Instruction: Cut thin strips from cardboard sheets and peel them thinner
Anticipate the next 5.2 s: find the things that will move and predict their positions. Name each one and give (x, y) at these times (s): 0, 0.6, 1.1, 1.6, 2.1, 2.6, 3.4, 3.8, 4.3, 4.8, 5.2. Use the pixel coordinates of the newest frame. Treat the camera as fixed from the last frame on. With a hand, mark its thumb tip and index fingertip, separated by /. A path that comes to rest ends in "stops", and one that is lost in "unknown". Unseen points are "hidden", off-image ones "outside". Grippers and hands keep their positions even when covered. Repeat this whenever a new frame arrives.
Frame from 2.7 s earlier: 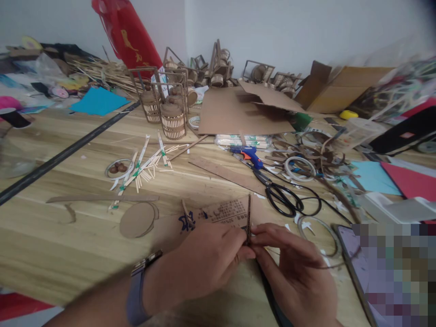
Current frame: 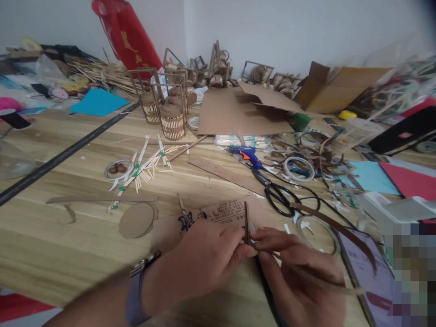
thin corrugated cardboard strip: (247, 238) (248, 238) (248, 234) (225, 209) (229, 209) (239, 219) (239, 221) (241, 224) (239, 222) (242, 222) (231, 213)
thin brown paper ribbon: (360, 290) (339, 249) (365, 262) (232, 187) (251, 191) (257, 196) (259, 197) (262, 204) (256, 193) (258, 196) (251, 191)
black and yellow utility knife: (270, 295) (270, 295) (270, 295) (273, 282) (268, 248) (266, 249) (265, 249) (267, 252) (271, 257) (279, 275) (250, 263)
left hand: (248, 243)/(240, 251) (245, 246)/(239, 255) (246, 239)/(243, 248) (225, 211)/(217, 233) (228, 211)/(221, 233) (234, 223)/(230, 241) (235, 224)/(231, 242) (236, 227)/(235, 240) (236, 227)/(230, 248) (237, 226)/(239, 238) (230, 217)/(230, 225)
right hand: (262, 251)/(280, 260) (265, 240)/(291, 246) (264, 238)/(280, 238) (258, 251)/(256, 241) (255, 241)/(238, 223) (254, 243)/(246, 240) (255, 242)/(248, 244) (255, 242)/(258, 263) (251, 241)/(237, 222) (258, 237)/(251, 245) (241, 256)/(238, 264)

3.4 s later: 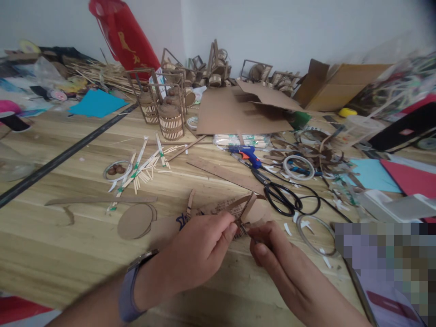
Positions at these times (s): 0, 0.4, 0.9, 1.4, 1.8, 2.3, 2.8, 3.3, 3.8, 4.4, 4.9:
thin corrugated cardboard strip: (238, 221) (240, 224) (237, 222) (240, 222) (230, 214) (244, 233) (245, 236) stops
thin brown paper ribbon: (258, 197) (260, 204) (254, 193) (256, 195) (249, 191) (265, 219) (283, 228) (289, 227) (288, 235) (287, 241) (298, 241)
black and yellow utility knife: (263, 249) (266, 253) (270, 258) (277, 276) (249, 263) (259, 269) stops
left hand: (233, 225)/(230, 242) (234, 227)/(234, 241) (234, 228)/(228, 249) (235, 226)/(237, 238) (228, 217)/(229, 225) (236, 238)/(239, 251) (239, 246)/(238, 261) (248, 245)/(237, 253) (237, 243)/(237, 254) (241, 241)/(239, 249) (246, 241)/(241, 255)
right hand: (254, 243)/(246, 244) (254, 242)/(257, 263) (250, 241)/(235, 222) (257, 237)/(250, 246) (240, 257)/(237, 265) (246, 242)/(243, 233) (254, 243)/(249, 251) (255, 244)/(250, 249) (256, 245)/(250, 251) (253, 248)/(247, 247) (257, 249)/(252, 254)

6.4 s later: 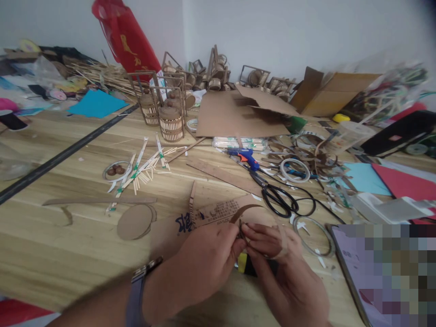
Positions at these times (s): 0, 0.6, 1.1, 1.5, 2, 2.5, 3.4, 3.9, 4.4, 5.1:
thin corrugated cardboard strip: (240, 234) (193, 207) (193, 207) (197, 208) (200, 210) (200, 210) (181, 202) (164, 195) stops
thin brown paper ribbon: (283, 238) (296, 246) (290, 244) (300, 239) (291, 237) (287, 226) (289, 204) hidden hidden hidden
cardboard piece with printed barcode: (211, 220) (211, 220) (211, 220) (211, 220) (211, 220) (211, 220) (211, 220) (211, 220) (210, 229) (229, 235)
left hand: (238, 237)/(238, 248) (240, 238)/(239, 252) (240, 238)/(238, 249) (246, 240)/(238, 256) (246, 241)/(242, 254) (252, 247)/(240, 265) (232, 224)/(226, 239) (187, 186)/(188, 189) (197, 261)/(200, 231) (199, 208)/(213, 207)
right hand: (252, 243)/(246, 247) (256, 247)/(252, 249) (253, 246)/(249, 248) (263, 243)/(260, 245) (257, 244)/(256, 247) (260, 233)/(256, 234) (291, 198)/(301, 200) unknown

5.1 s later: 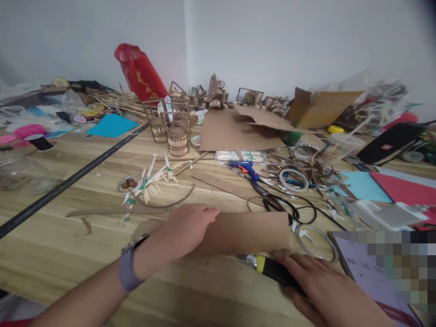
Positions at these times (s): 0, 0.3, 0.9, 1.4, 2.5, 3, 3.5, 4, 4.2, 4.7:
long plain cardboard straightedge: (226, 185) (226, 185) (226, 185) (226, 185) (235, 171) (226, 219) (231, 214) (230, 212) (230, 212) (236, 211)
left hand: (205, 217)/(217, 216) (204, 211)/(216, 209) (203, 248)/(216, 217) (202, 247)/(216, 220) (216, 239)/(225, 220) (199, 246)/(204, 224) (204, 234)/(207, 217) (181, 224)/(196, 217) (181, 221)/(195, 217) (183, 221)/(196, 218)
right hand: (296, 281)/(274, 259) (304, 275)/(278, 251) (306, 210)/(300, 214) (281, 194)/(282, 196) (258, 195)/(260, 190) (264, 235)/(251, 228) (267, 228)/(256, 218) (282, 228)/(270, 219) (284, 229)/(272, 220) (288, 229)/(276, 226)

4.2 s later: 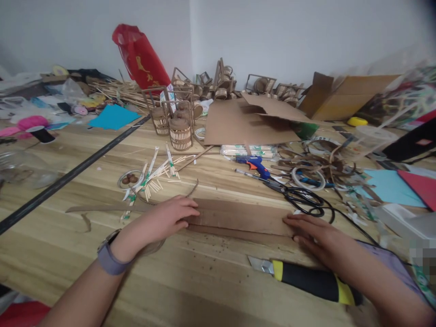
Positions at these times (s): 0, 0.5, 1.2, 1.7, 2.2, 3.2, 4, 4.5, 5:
left hand: (183, 220)/(198, 216) (186, 220)/(199, 218) (184, 218)/(197, 216) (184, 221)/(197, 218) (184, 221)/(197, 219) (185, 220)/(198, 219) (185, 220)/(197, 219) (192, 218)/(200, 224) (226, 220)/(247, 221)
right hand: (295, 233)/(281, 221) (300, 234)/(286, 229) (300, 237)/(290, 236) stops

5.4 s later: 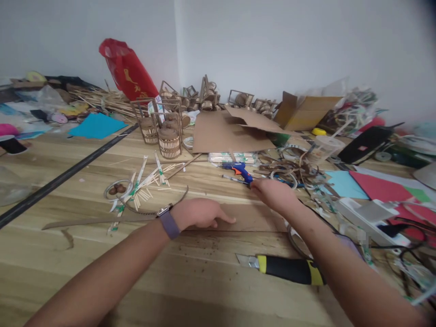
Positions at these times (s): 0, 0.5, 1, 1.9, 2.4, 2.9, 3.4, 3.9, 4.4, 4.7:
black and clear pen: (236, 180) (252, 177) (282, 227) (281, 227) (275, 229) (262, 232) (295, 230) (321, 231) (295, 244) (293, 243)
right hand: (250, 193)/(252, 190) (246, 178)/(249, 176) (269, 228)/(262, 222) (270, 227)/(266, 225) (251, 227)/(251, 230) (239, 230)/(237, 234) (270, 229)/(270, 235) (295, 228)/(295, 233) (279, 235)/(265, 228) (276, 228)/(267, 228)

